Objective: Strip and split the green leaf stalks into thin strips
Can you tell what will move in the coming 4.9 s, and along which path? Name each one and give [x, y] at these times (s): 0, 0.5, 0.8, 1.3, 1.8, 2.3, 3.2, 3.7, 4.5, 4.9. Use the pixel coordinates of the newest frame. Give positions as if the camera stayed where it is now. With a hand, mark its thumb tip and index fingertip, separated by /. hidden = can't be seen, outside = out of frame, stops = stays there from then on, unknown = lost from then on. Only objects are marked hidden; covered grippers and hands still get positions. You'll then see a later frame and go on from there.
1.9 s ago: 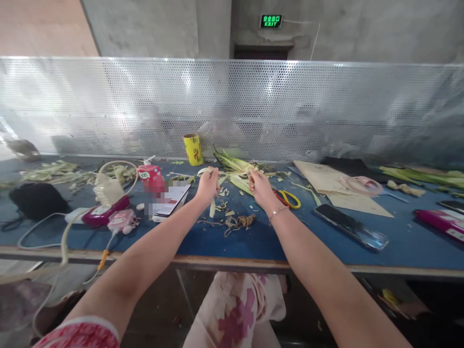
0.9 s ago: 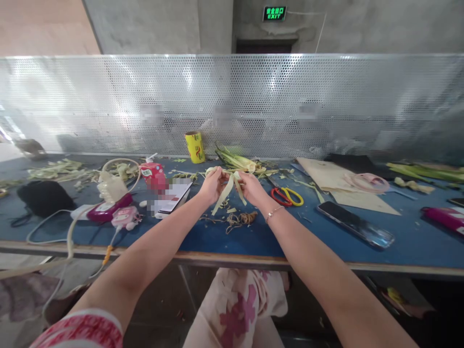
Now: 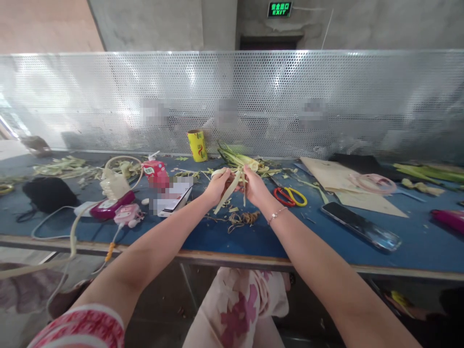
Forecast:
pale green leaf strips: [237, 178] [237, 181] [236, 183] [236, 180] [233, 181] [233, 181] [236, 176] [243, 179] [247, 185] [243, 177]
left hand: [232, 168]/[233, 176] [234, 168]/[236, 175] [236, 172]/[233, 178] [233, 171]/[231, 176] [231, 170]/[230, 177] [233, 173]/[228, 178] [235, 169]/[230, 174] [237, 179]/[237, 175] [246, 187]/[248, 185] [241, 176]/[236, 184]
right hand: [242, 163]/[237, 172] [236, 169]/[241, 170] [234, 170]/[239, 178] [235, 170]/[238, 177] [233, 176]/[233, 181] [231, 177]/[231, 183] [238, 165]/[242, 176] [252, 165]/[254, 172] [246, 167]/[251, 175] [238, 173]/[243, 178]

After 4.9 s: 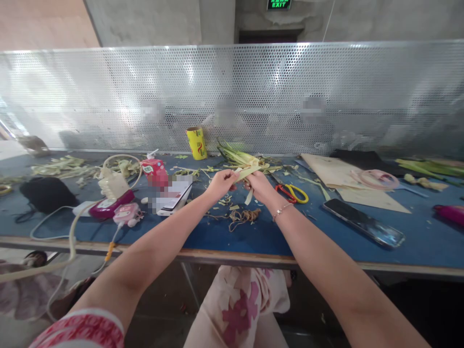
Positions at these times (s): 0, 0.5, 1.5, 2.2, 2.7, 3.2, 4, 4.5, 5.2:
pale green leaf strips: [243, 174] [237, 172] [230, 178] [238, 180] [242, 177] [239, 178] [241, 177] [239, 182] [237, 181]
left hand: [241, 174]/[235, 181] [234, 171]/[229, 178] [229, 175]/[226, 176] [234, 183]/[237, 180] [244, 182]/[236, 186] [236, 174]/[228, 175] [236, 186]/[230, 182] [242, 184]/[242, 180] [238, 173]/[233, 180]
right hand: [238, 170]/[243, 175] [239, 182]/[237, 174] [230, 183]/[223, 171] [235, 175]/[235, 180] [236, 169]/[239, 179] [239, 182]/[236, 183] [245, 171]/[245, 171] [238, 179]/[230, 171] [239, 174]/[234, 169]

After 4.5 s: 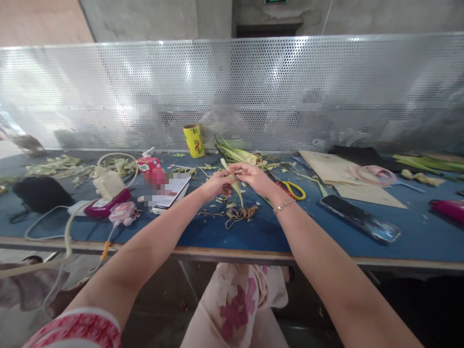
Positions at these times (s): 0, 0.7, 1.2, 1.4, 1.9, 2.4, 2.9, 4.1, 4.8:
left hand: [239, 181]/[238, 177] [235, 170]/[230, 178] [229, 168]/[224, 180] [231, 170]/[226, 181] [237, 177]/[233, 184] [236, 175]/[233, 177] [233, 180]/[233, 174] [230, 177]/[228, 170] [230, 171]/[229, 172]
right hand: [234, 177]/[227, 169] [236, 172]/[231, 166] [234, 172]/[232, 174] [231, 173]/[231, 179] [236, 164]/[239, 163] [235, 164]/[234, 168] [233, 167]/[239, 173] [236, 171]/[240, 174] [231, 171]/[234, 173]

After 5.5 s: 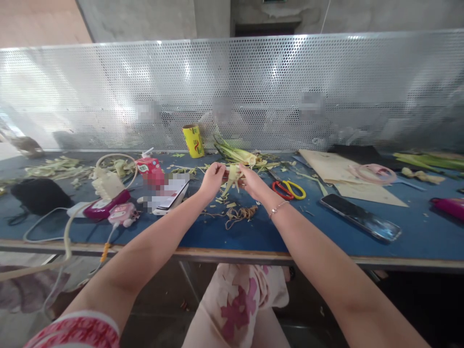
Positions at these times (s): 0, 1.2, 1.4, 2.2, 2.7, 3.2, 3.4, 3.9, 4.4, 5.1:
left hand: [224, 167]/[225, 170] [217, 167]/[218, 171] [220, 167]/[220, 172] [227, 167]/[227, 172] [213, 159]/[213, 164] [215, 156]/[215, 163] [213, 154]/[212, 162] [218, 157]/[218, 163] [228, 161]/[227, 171] [222, 168]/[226, 174]
right hand: [236, 162]/[234, 171] [226, 172]/[220, 167] [226, 171]/[219, 166] [241, 162]/[244, 160] [249, 158]/[254, 158] [249, 160]/[255, 159] [238, 170]/[240, 180] [234, 167]/[232, 173] [231, 164]/[232, 170] [223, 173]/[225, 177]

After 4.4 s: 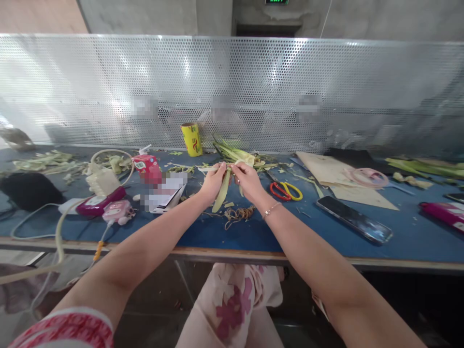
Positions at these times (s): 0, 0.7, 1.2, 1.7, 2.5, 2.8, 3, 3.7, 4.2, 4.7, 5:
left hand: [227, 160]/[226, 171] [220, 167]/[224, 173] [231, 164]/[225, 171] [220, 159]/[215, 165] [217, 158]/[213, 165] [223, 162]/[219, 170] [226, 163]/[222, 164] [235, 166]/[235, 173] [236, 170]/[232, 176] [219, 165]/[218, 168] [225, 170]/[223, 174]
right hand: [230, 164]/[230, 170] [222, 173]/[223, 177] [229, 165]/[232, 176] [225, 170]/[230, 180] [225, 167]/[231, 177] [232, 166]/[239, 173] [236, 165]/[243, 172] [234, 169]/[240, 174] [231, 177]/[233, 177] [226, 180]/[228, 162] [229, 174]/[227, 174]

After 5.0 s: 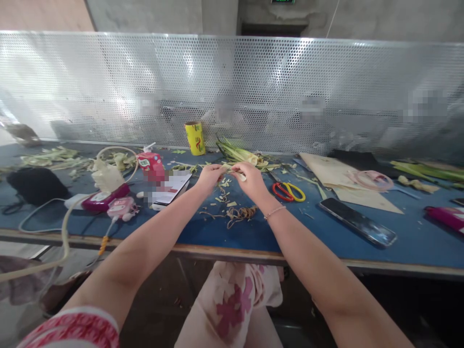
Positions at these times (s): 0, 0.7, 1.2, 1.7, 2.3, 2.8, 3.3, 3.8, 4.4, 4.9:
pale green leaf strips: [230, 169] [238, 168] [242, 174] [239, 177] [232, 179] stops
left hand: [228, 169]/[226, 173] [238, 175]/[235, 179] [241, 179]/[234, 182] [241, 185]/[227, 189] [233, 173]/[229, 184] [235, 173]/[228, 187] [238, 178]/[236, 184] [237, 180]/[233, 178] [232, 175]/[228, 170] [233, 175]/[230, 171]
right hand: [232, 173]/[230, 173] [237, 167]/[242, 171] [255, 155]/[254, 161] [239, 166]/[235, 163] [235, 173]/[230, 176] [235, 170]/[236, 183] [240, 163]/[237, 168] [232, 172]/[238, 171] [238, 173]/[239, 169] [238, 175]/[234, 168]

